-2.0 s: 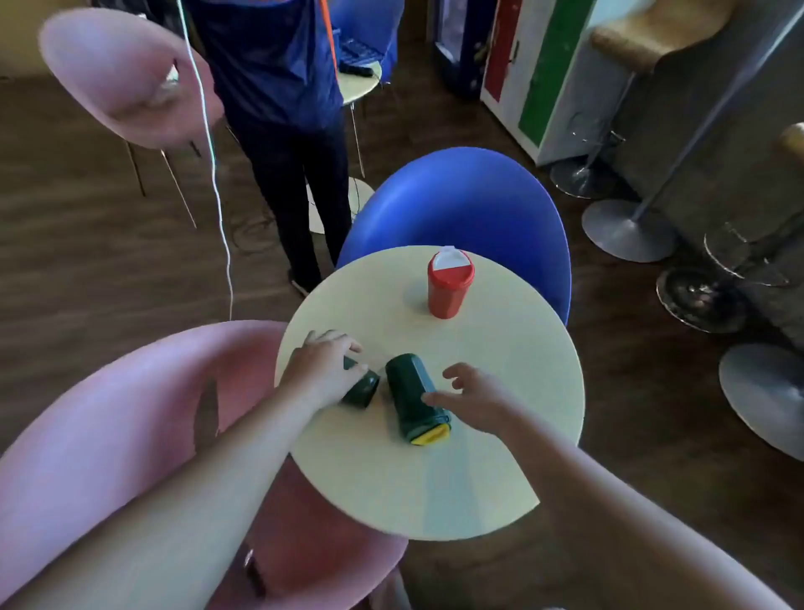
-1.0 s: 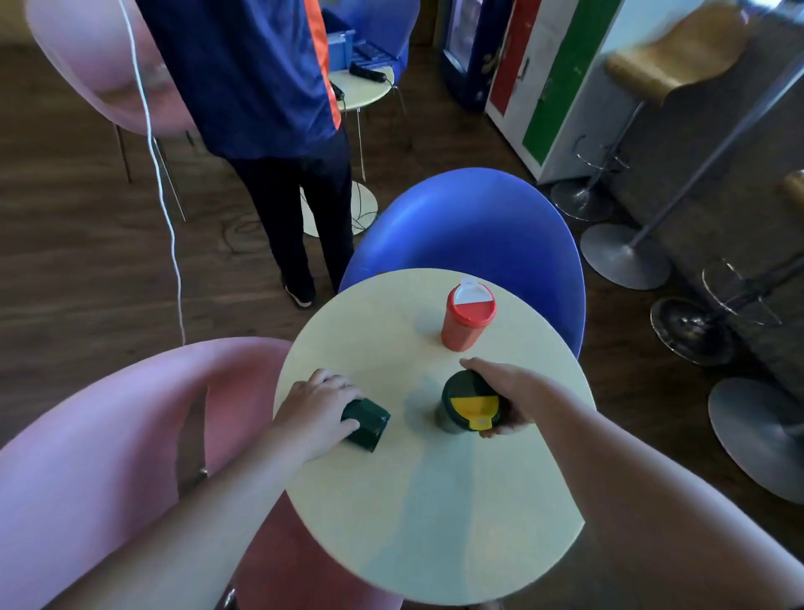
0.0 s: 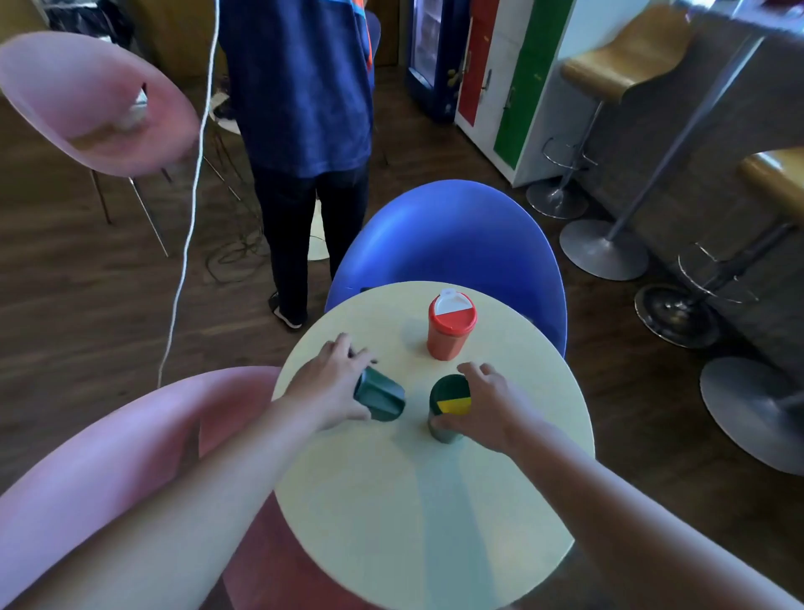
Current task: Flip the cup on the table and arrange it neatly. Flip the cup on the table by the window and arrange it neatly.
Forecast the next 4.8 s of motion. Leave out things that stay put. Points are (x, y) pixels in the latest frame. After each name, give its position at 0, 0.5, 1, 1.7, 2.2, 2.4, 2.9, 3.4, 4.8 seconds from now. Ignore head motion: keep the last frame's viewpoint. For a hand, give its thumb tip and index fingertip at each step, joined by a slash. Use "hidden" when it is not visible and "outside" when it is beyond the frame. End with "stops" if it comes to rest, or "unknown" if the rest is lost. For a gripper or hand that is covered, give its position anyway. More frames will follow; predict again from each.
green cup with yellow lid flap: (373, 392) (414, 395) (428, 392) (419, 388) (419, 386) (418, 385) (418, 386) (418, 386) hidden
green cup with yellow lid flap: (450, 406) (458, 406) (465, 405) (467, 406) (473, 404) (473, 404) (473, 404) (473, 404) hidden
red cup with white lid flap: (450, 326) (450, 326) (450, 326) (450, 326) (452, 321) (447, 327) (445, 348) (449, 356) hidden
left hand: (370, 417)/(375, 362) (415, 414)/(428, 355) (443, 415)/(446, 346) (428, 405)/(407, 350) (426, 400)/(405, 342) (420, 393)/(400, 343) (418, 392)/(400, 344) (423, 390)/(402, 342) outside
right hand: (433, 421)/(461, 374) (451, 426)/(464, 374) (466, 430)/(466, 365) (476, 428)/(468, 365) (463, 317)/(456, 279) (453, 309)/(430, 285) (456, 332)/(442, 316) (460, 352)/(454, 315) outside

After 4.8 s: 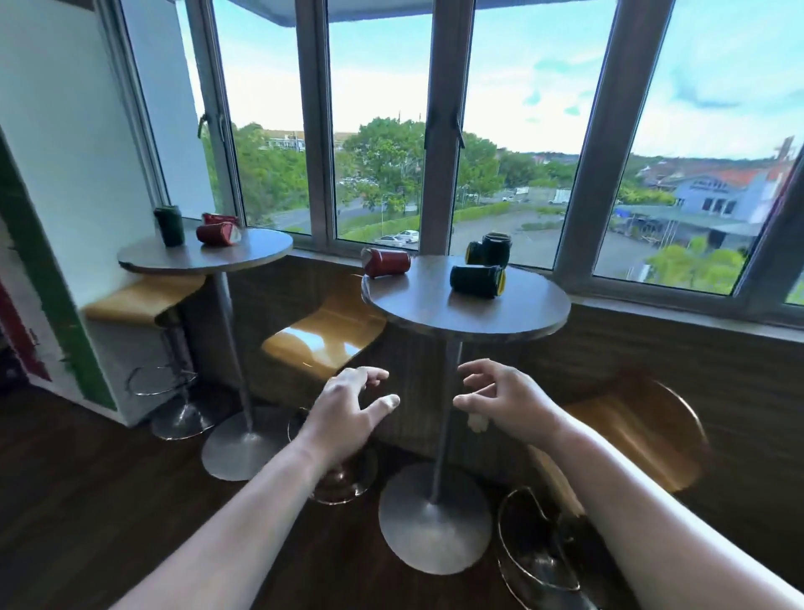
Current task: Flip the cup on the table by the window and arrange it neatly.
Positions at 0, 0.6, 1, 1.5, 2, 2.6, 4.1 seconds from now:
red cup with white lid flap: (386, 262) (386, 262) (391, 256) (389, 259) (398, 251) (436, 254) (438, 249)
green cup with yellow lid flap: (477, 280) (477, 280) (477, 278) (470, 255) (464, 260) stops
green cup with yellow lid flap: (496, 250) (496, 250) (496, 250) (496, 250) (496, 250) (496, 250) (471, 233)
left hand: (395, 398)/(389, 378) (425, 270)/(420, 263) (396, 264)/(380, 247) (385, 266)/(371, 246) (395, 257)/(388, 236) (450, 239)/(438, 229) (442, 240)/(432, 227)
right hand: (455, 402)/(459, 374) (476, 286)/(482, 270) (488, 293)/(490, 260) (466, 246)/(471, 235) (453, 246)/(463, 236) (457, 252)/(464, 233) (471, 230)/(468, 224)

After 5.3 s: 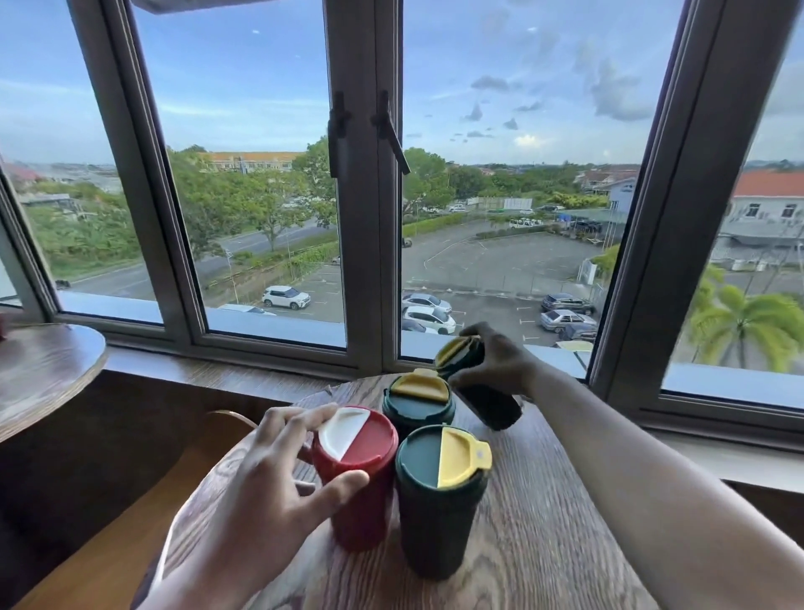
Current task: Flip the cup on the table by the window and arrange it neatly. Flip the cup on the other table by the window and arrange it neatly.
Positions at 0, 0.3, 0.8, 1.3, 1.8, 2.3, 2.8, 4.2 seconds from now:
red cup with white lid flap: (357, 475) (357, 478) (359, 478) (356, 479) (357, 478) (345, 455) stops
green cup with yellow lid flap: (441, 498) (441, 498) (441, 498) (441, 498) (441, 498) (450, 501) (449, 507) (428, 517)
green cup with yellow lid flap: (480, 382) (502, 406) (507, 414) (503, 450) (501, 458) (510, 462) (517, 464) (484, 525)
left hand: (362, 482)/(342, 408) (359, 488)/(340, 406) (352, 462)/(344, 402) (358, 475)/(353, 399) (366, 476)/(352, 397) (494, 524)/(457, 456) (454, 497)/(459, 475) (112, 390)/(130, 351)
right hand: (458, 396)/(460, 349) (487, 405)/(509, 357) (502, 376)/(470, 365) (498, 405)/(506, 406) (490, 411)/(502, 410) (492, 413)/(498, 407) (492, 412)/(500, 409) (266, 367)/(294, 335)

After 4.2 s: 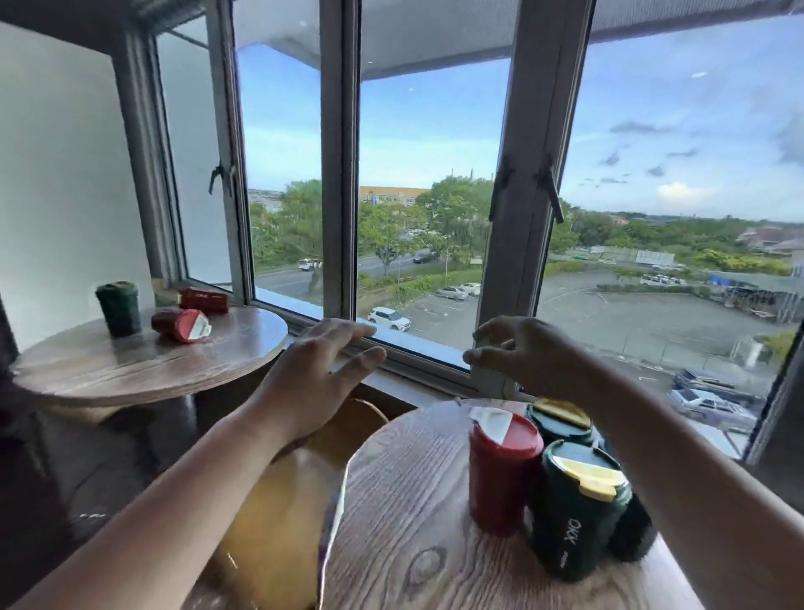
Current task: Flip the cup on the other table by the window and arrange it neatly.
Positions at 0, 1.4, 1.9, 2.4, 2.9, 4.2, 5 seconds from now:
green cup with yellow lid flap: (119, 308) (119, 308) (115, 304) (116, 305) (115, 306) (153, 312) (153, 312)
red cup with white lid flap: (181, 325) (181, 325) (174, 322) (186, 306) (192, 314) (188, 312) (186, 310)
red cup with white lid flap: (203, 301) (203, 301) (203, 301) (203, 301) (203, 301) (204, 298) (217, 311)
left hand: (383, 347)/(376, 327) (109, 297)/(111, 292) (100, 296)/(132, 277) (100, 298)/(133, 280) (135, 287)/(156, 276) (162, 270)/(160, 285) (201, 280)/(202, 276)
right hand: (461, 357)/(472, 340) (177, 325)/(189, 301) (166, 336)/(187, 301) (168, 300)/(185, 281) (176, 307)/(188, 284) stops

